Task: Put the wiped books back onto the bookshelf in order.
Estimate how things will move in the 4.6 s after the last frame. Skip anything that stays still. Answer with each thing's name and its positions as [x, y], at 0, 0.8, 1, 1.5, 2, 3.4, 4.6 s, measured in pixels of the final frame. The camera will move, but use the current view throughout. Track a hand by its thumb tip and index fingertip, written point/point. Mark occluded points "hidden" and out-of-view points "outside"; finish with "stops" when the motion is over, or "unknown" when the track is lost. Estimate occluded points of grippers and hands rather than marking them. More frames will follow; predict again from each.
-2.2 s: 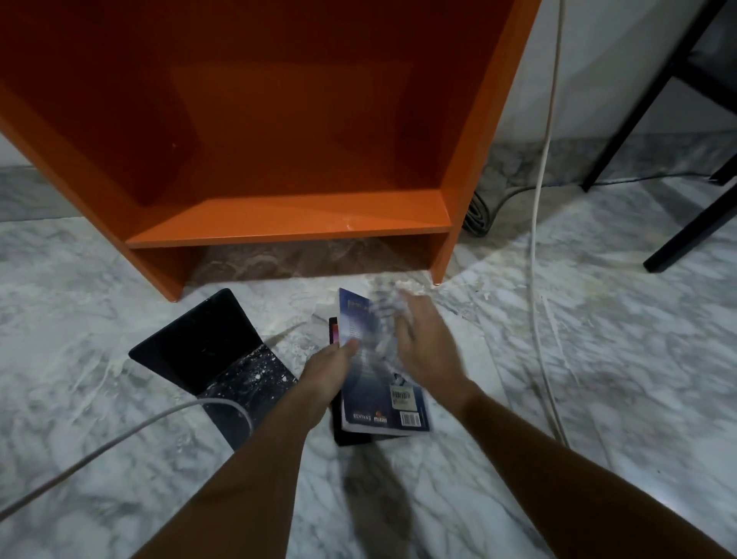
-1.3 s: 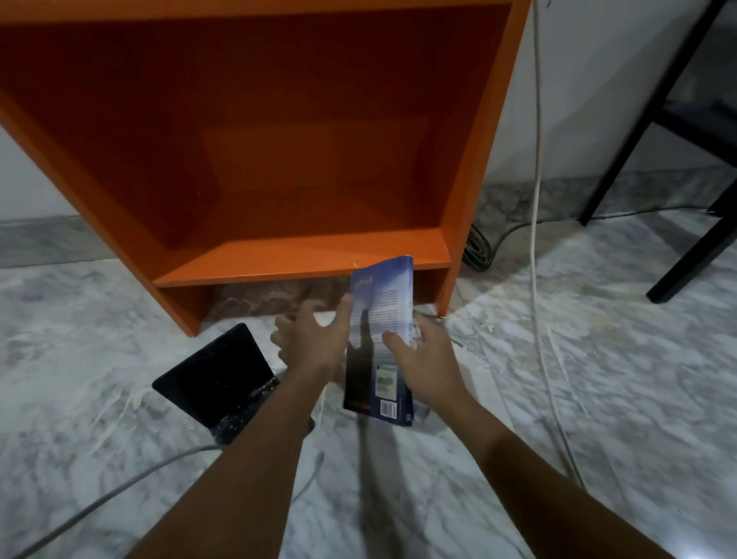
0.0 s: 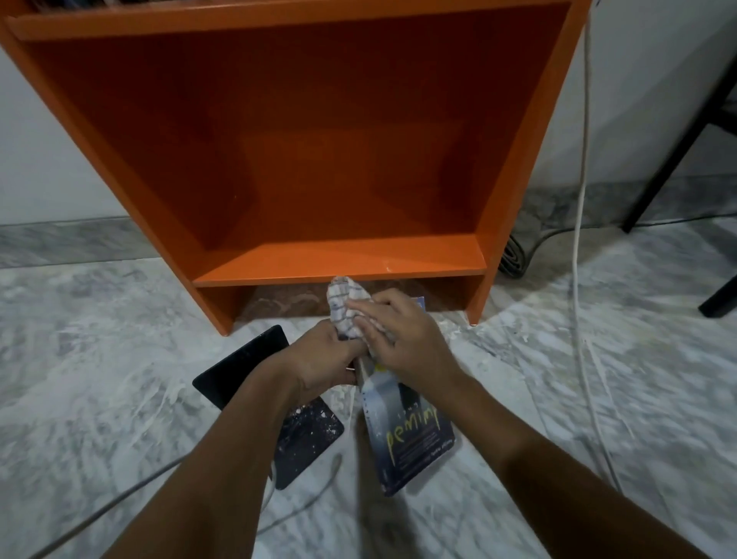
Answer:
blue paperback book (Sang Pemimpi): [403, 409] [393, 351] [364, 352] [354, 341] [362, 345] [361, 351] [311, 300]
checkered cloth: [348, 309] [451, 305] [442, 280] [417, 403] [418, 401] [424, 389] [344, 294]
left hand: [368, 348]/[380, 350] [349, 277]/[359, 275] [333, 289]/[337, 288] [317, 291]/[323, 293] [333, 287]/[341, 285] [338, 273]/[339, 266] [318, 252]/[333, 267]
right hand: [359, 319]/[350, 298] [473, 292]/[464, 285] [457, 267]/[450, 255] [438, 353]/[426, 351] [427, 342]/[419, 336] [406, 307]/[385, 315] [323, 214]/[308, 198]

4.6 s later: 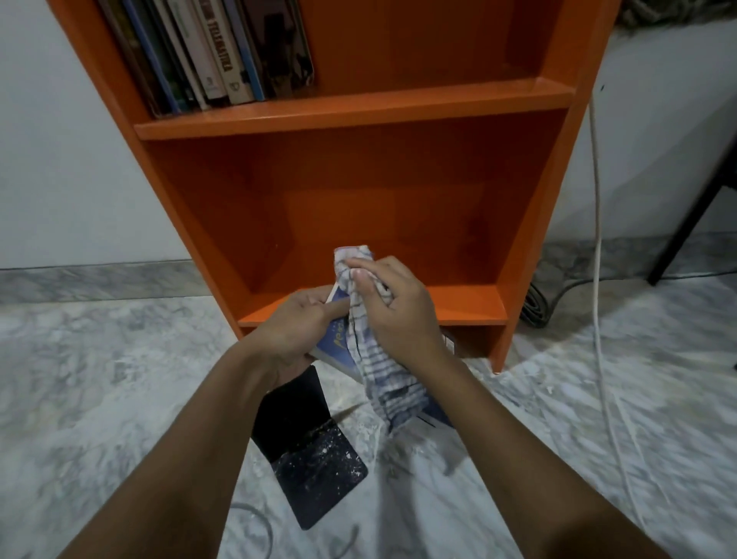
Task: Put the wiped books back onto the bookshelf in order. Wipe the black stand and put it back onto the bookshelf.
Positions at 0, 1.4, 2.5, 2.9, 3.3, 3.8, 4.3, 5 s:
blue paperback book (Sang Pemimpi): [346, 343] [305, 13] [274, 66] [274, 60] [270, 58] [278, 53] [296, 73] [296, 73]
checkered cloth: [374, 340] outside [331, 126] [331, 128] [330, 131] [336, 121] [337, 124] [389, 415]
left hand: [354, 302]/[365, 315] outside [240, 23]/[251, 26] [253, 37]/[248, 37] outside/[239, 3] outside/[241, 15] [229, 26]/[239, 74] [264, 399]/[254, 411]
right hand: [359, 270]/[347, 256] outside [284, 54]/[278, 49] [283, 68]/[290, 84] [281, 62]/[280, 67] [285, 42]/[276, 37] [259, 23]/[261, 32] [324, 384]/[338, 367]

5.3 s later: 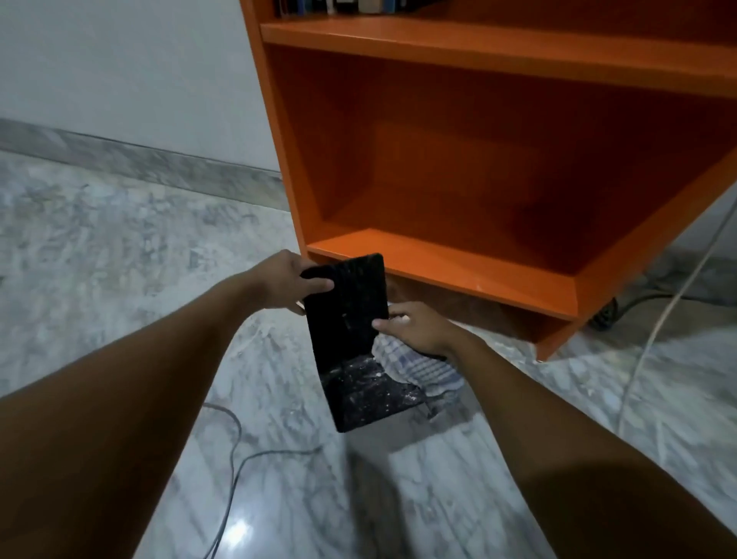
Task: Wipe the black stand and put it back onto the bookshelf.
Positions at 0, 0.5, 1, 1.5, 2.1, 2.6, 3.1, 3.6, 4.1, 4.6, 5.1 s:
checkered cloth: [415, 364] [397, 312] [355, 306] [293, 315] [365, 377] [385, 341] [343, 290] [392, 293] [395, 354] [354, 350] [315, 352]
black L-shaped book stand: [355, 343] [343, 252] [323, 255] [314, 257] [289, 269] [296, 279] [311, 261] [304, 296] [307, 316] [284, 294] [323, 286]
left hand: [331, 284]/[331, 283] [325, 244]/[330, 259] [309, 238]/[315, 262] [297, 249]/[305, 278] [274, 252]/[293, 260] [301, 270]/[301, 260] [311, 263]/[312, 270] [292, 289]/[296, 292] [296, 309]/[302, 309] [279, 289]/[284, 283] [280, 324]/[309, 317]
right hand: [371, 324]/[368, 319] [368, 248]/[369, 266] [334, 279]/[343, 283] [287, 306]/[281, 322] [342, 305]/[354, 334] [359, 290]/[373, 315] [314, 330]/[304, 324] [408, 298]/[399, 279] [386, 305]/[378, 305] [333, 299]/[328, 299] [310, 326]/[286, 311]

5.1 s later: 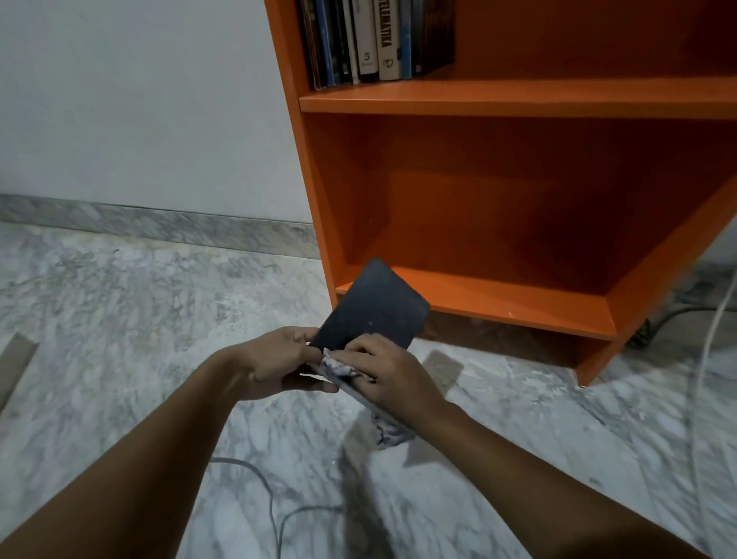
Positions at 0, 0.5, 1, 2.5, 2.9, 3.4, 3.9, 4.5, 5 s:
checkered cloth: [363, 392] [371, 331] [420, 299] [335, 334] [283, 365] [409, 401] [401, 382] [431, 347] [357, 294]
black L-shaped book stand: [371, 323] [372, 331] [357, 360] [357, 300] [329, 294] [319, 296] [342, 313] [325, 365] [328, 363]
left hand: [326, 366]/[353, 356] [334, 363]/[347, 364] [316, 373]/[334, 368] [318, 306]/[333, 300] [291, 304]/[303, 298] [287, 309]/[291, 304] [282, 298]/[305, 306] [334, 306]/[344, 322] [353, 311]/[367, 319]
right hand: [355, 366]/[330, 352] [362, 330]/[338, 315] [427, 293]/[421, 275] [331, 331]/[337, 356] [284, 352]/[279, 375] [359, 357]/[363, 332] [376, 308]/[370, 320] [441, 294]/[424, 319] [361, 294]/[348, 289]

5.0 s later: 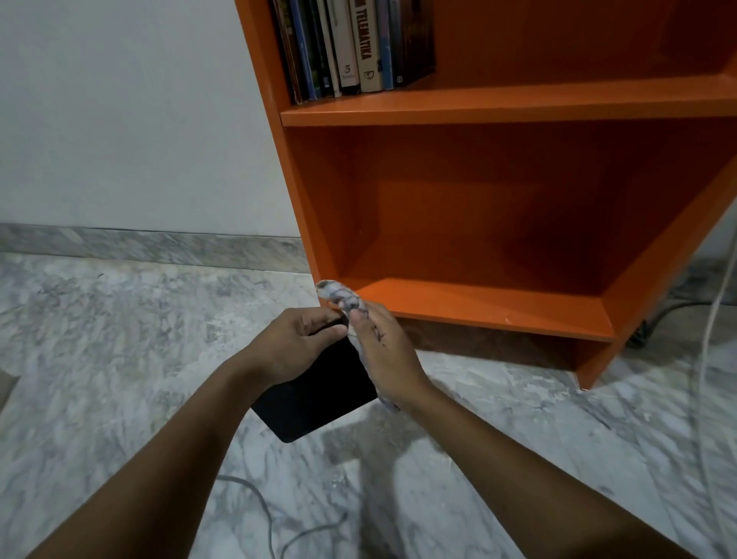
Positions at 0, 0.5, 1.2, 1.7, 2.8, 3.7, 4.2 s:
checkered cloth: [349, 309] [406, 342] [368, 313] [393, 336] [365, 301] [386, 339] [410, 334]
black L-shaped book stand: [322, 384] [330, 370] [322, 379] [328, 376] [343, 367] [336, 343] [347, 332]
left hand: [346, 327]/[360, 335] [348, 315]/[359, 325] [351, 319]/[361, 326] [348, 308]/[360, 314] [326, 295]/[341, 298] [341, 288]/[362, 286] [342, 283]/[363, 285]
right hand: [353, 309]/[340, 304] [414, 297]/[404, 322] [371, 312]/[372, 342] [384, 293]/[401, 331] [366, 307]/[361, 294] [385, 293]/[377, 320] [412, 279]/[416, 312]

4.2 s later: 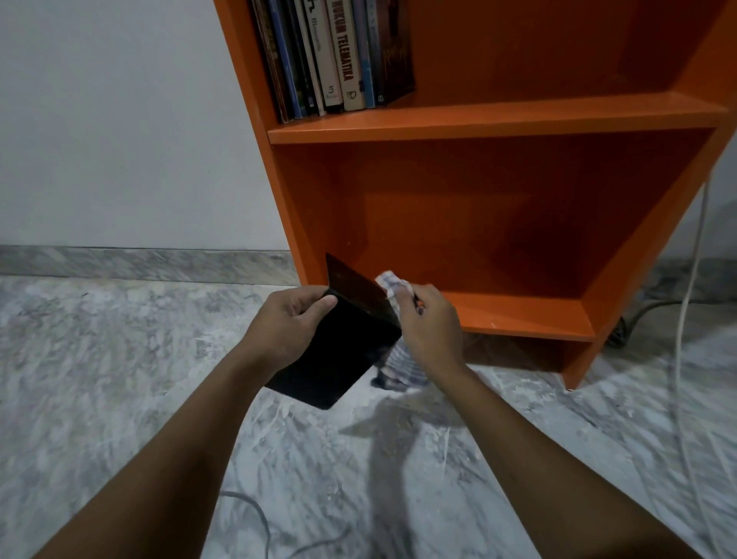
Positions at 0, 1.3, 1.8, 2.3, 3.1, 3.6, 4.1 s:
checkered cloth: [398, 340] [414, 359] [329, 317] [338, 313] [348, 355] [385, 418] [399, 389]
black L-shaped book stand: [337, 340] [337, 376] [320, 369] [326, 370] [305, 349] [282, 373] [316, 351]
left hand: [331, 292]/[352, 294] [357, 317]/[376, 322] [312, 300]/[318, 303] [301, 305]/[309, 309] [260, 308]/[257, 303] [258, 335]/[259, 331] [293, 346]/[289, 348]
right hand: [399, 286]/[404, 318] [399, 309]/[410, 338] [320, 326]/[313, 313] [351, 316]/[343, 317] [360, 356]/[354, 354] [370, 365]/[348, 345] [380, 326]/[391, 352]

